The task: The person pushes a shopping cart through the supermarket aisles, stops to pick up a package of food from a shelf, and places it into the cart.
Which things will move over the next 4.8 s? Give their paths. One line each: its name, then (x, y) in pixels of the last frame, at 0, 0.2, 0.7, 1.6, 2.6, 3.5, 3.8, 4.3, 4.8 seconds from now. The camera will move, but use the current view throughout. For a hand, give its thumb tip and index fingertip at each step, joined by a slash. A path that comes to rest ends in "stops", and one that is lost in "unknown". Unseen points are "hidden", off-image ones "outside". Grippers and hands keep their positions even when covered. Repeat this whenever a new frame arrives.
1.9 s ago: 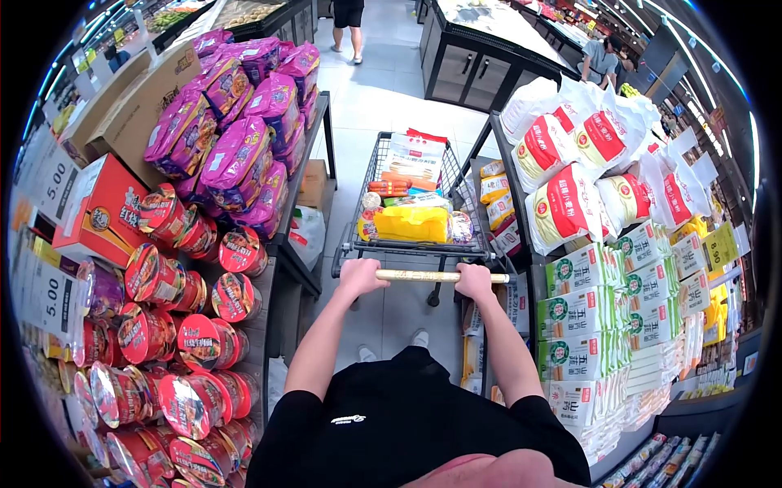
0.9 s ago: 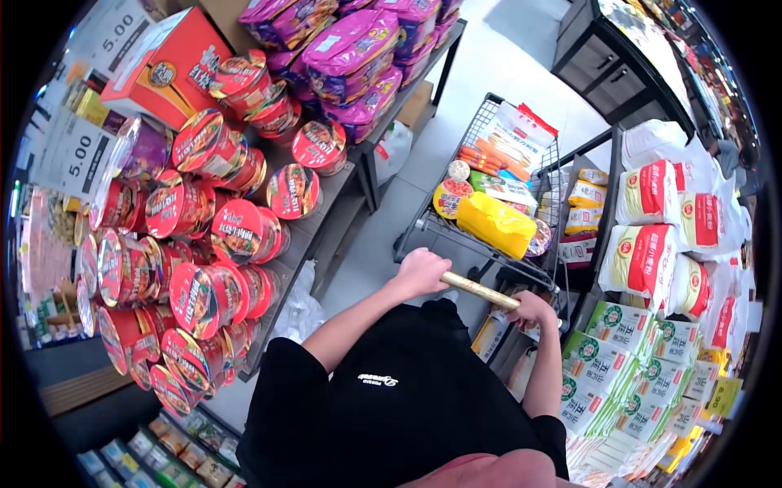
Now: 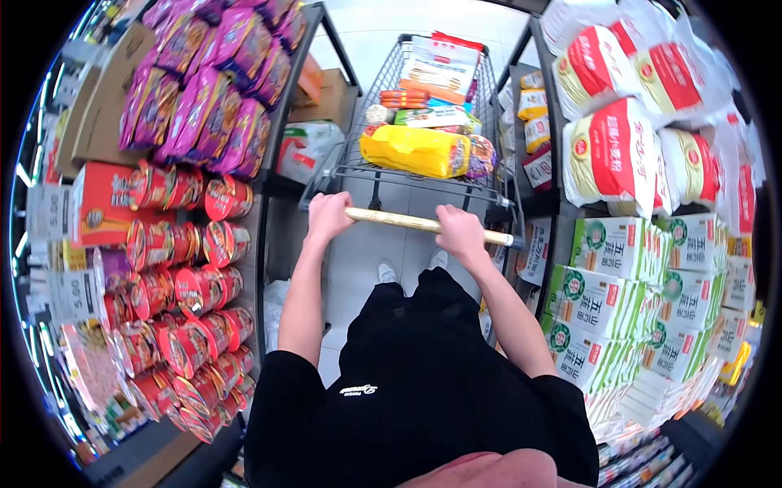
wire shopping cart with groceries: (425, 138) (438, 133) (452, 123) (409, 95) (389, 123) (386, 140) (385, 137) (363, 138) (345, 147)
left hand: (357, 216)/(347, 211) (363, 210)/(354, 205) (385, 207)/(375, 202) (377, 175)/(376, 173) (355, 201)/(354, 199) (354, 227)/(353, 227) (354, 231)/(353, 229) (332, 227)/(331, 226) (298, 235)/(297, 233)
right hand: (444, 230)/(444, 218) (450, 221)/(450, 211) (471, 206)/(473, 196) (469, 163)/(467, 158) (450, 198)/(455, 186) (445, 219)/(449, 205) (446, 223)/(450, 210) (426, 222)/(431, 212) (391, 236)/(394, 231)

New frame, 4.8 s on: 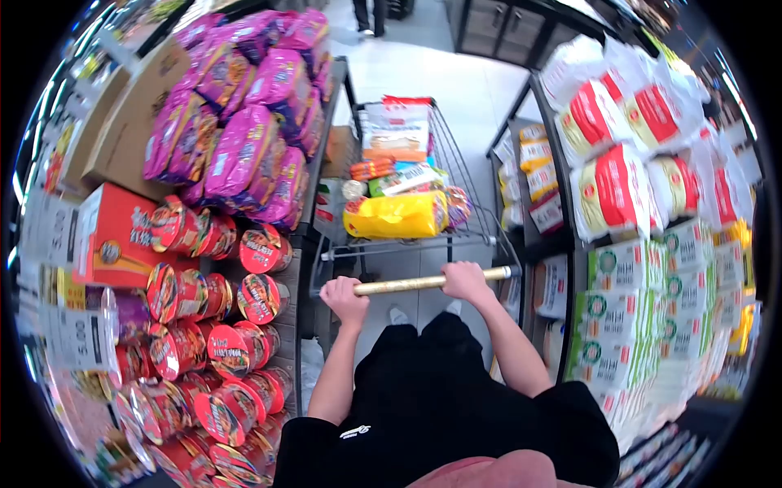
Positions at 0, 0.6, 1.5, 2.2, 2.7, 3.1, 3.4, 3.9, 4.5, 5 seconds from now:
wire shopping cart with groceries: (403, 203) (391, 223) (416, 245) (437, 310) (444, 322) (441, 295) (432, 266) (449, 229) (486, 238) (489, 278)
left hand: (357, 288)/(358, 287) (343, 320)/(345, 321) (379, 341)/(374, 337) (379, 399)/(375, 396) (376, 418)/(373, 418) (373, 391)/(368, 393) (361, 360)/(357, 361) (357, 304)/(354, 301) (390, 296)/(384, 291) (398, 345)/(394, 341)
right hand: (448, 285)/(448, 280) (428, 324)/(436, 314) (497, 296)/(504, 305) (499, 368)/(503, 375) (494, 397)/(498, 403) (494, 369)/(498, 376) (484, 342)/(489, 351) (485, 305)/(488, 317) (511, 301)/(510, 314) (519, 340)/(519, 349)

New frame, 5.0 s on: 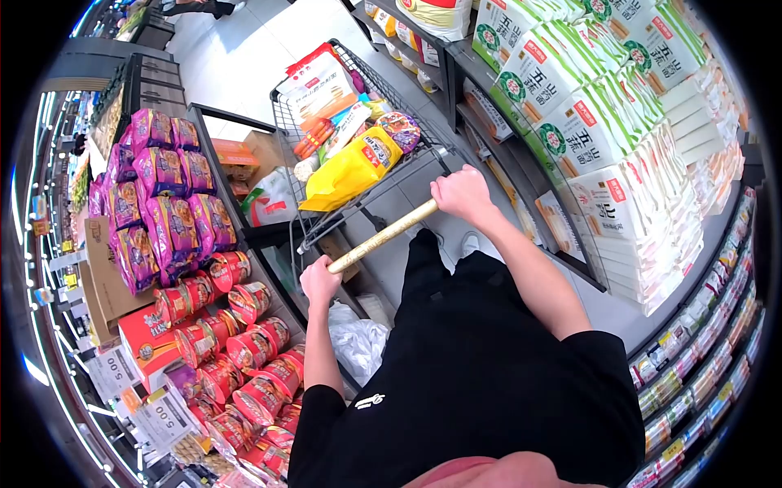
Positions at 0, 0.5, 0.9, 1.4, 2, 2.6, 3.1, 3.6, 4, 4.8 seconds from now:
wire shopping cart with groceries: (353, 155) (376, 177) (364, 184) (368, 172) stops
left hand: (336, 268)/(332, 267) (365, 293)/(360, 294) (364, 290)/(360, 289) (363, 279)/(359, 279) stops
right hand: (434, 185)/(450, 194) (469, 214)/(482, 220) (646, 245)/(633, 235) outside outside outside outside outside outside (566, 392)/(561, 364)

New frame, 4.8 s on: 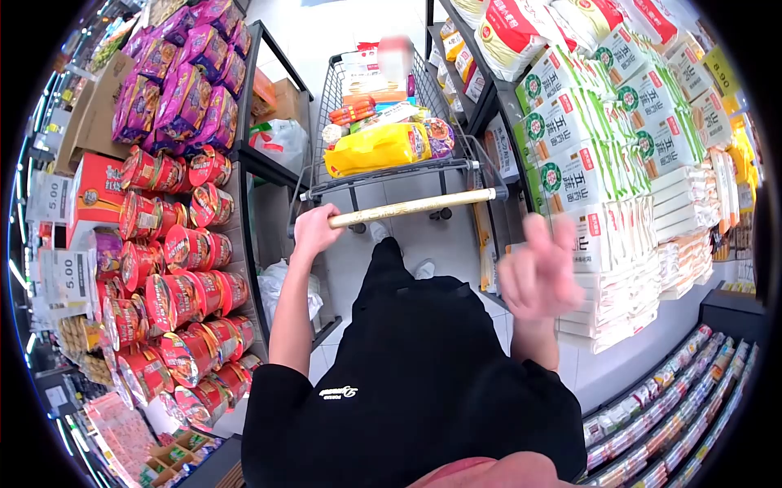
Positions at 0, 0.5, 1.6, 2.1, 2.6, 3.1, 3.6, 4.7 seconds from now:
wire shopping cart with groceries: (385, 135) (388, 139) (388, 139) (388, 139) (388, 139) (388, 139) (399, 136) (380, 108)
left hand: (340, 225)/(335, 217) (428, 233)/(443, 218) (438, 262)/(439, 248) (444, 266)/(444, 255) (436, 266)/(439, 255) (369, 205)/(372, 192) (329, 201)/(326, 203) (328, 169)/(328, 174)
right hand: (569, 289)/(568, 246) (452, 242)/(466, 235) (442, 270)/(447, 223) (450, 272)/(446, 220) (452, 268)/(440, 225) (481, 226)/(487, 229) (509, 183)/(513, 180) (505, 142)/(500, 147)

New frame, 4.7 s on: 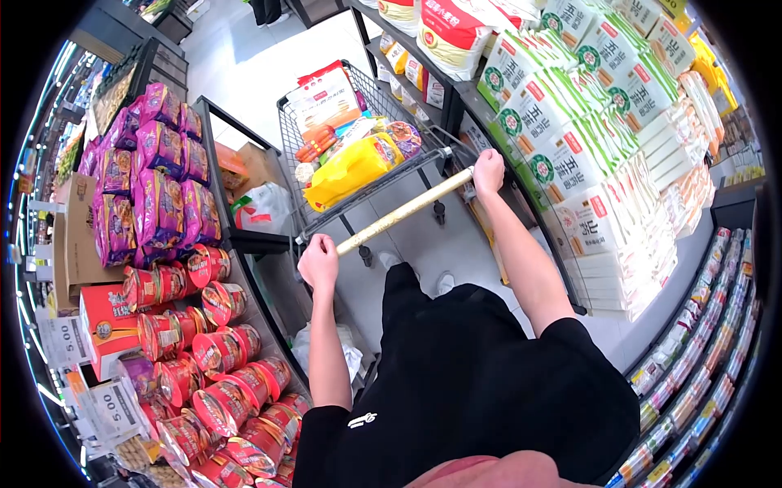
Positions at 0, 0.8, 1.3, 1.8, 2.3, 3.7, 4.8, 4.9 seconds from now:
wire shopping cart with groceries: (353, 157) (305, 114) (300, 106) (305, 73) (308, 51) (251, 39) (248, 18) (243, 20)
left hand: (325, 238)/(327, 241) (321, 193)/(314, 194) (319, 182)/(311, 183) (295, 148)/(296, 157) (280, 122)/(282, 133) (258, 77)/(259, 87) (262, 44)/(263, 51) (263, 42)/(262, 48)
right hand: (487, 149)/(483, 155) (458, 124)/(462, 119) (461, 114)/(463, 120) (435, 83)/(436, 86) (399, 55)/(405, 59) (293, 48)/(300, 50) (285, 21)/(287, 20) (283, 19)/(285, 18)

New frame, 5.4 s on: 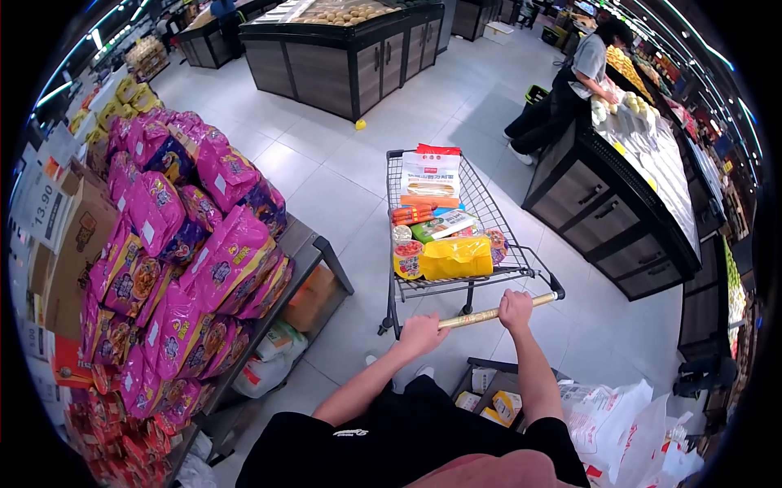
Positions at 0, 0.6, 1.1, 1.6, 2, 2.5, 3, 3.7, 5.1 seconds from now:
wire shopping cart with groceries: (447, 240) (464, 216) (446, 202) (391, 183) (351, 177) (327, 160) (316, 135) (298, 121) (267, 104)
left hand: (447, 329)/(433, 324) (484, 299)/(467, 301) (485, 280)/(471, 281) (450, 245)/(441, 247) (408, 224)/(402, 223) (367, 200)/(366, 197) (338, 180)/(333, 182) (315, 158)/(311, 158) (276, 126)/(275, 124)
right hand: (503, 297)/(506, 302) (523, 256)/(526, 259) (512, 229)/(516, 230) (466, 190)/(471, 193) (426, 167)/(431, 170) (391, 147)/(396, 150) (360, 137)/(366, 140) (336, 121)/(342, 124) (296, 103)/(300, 107)

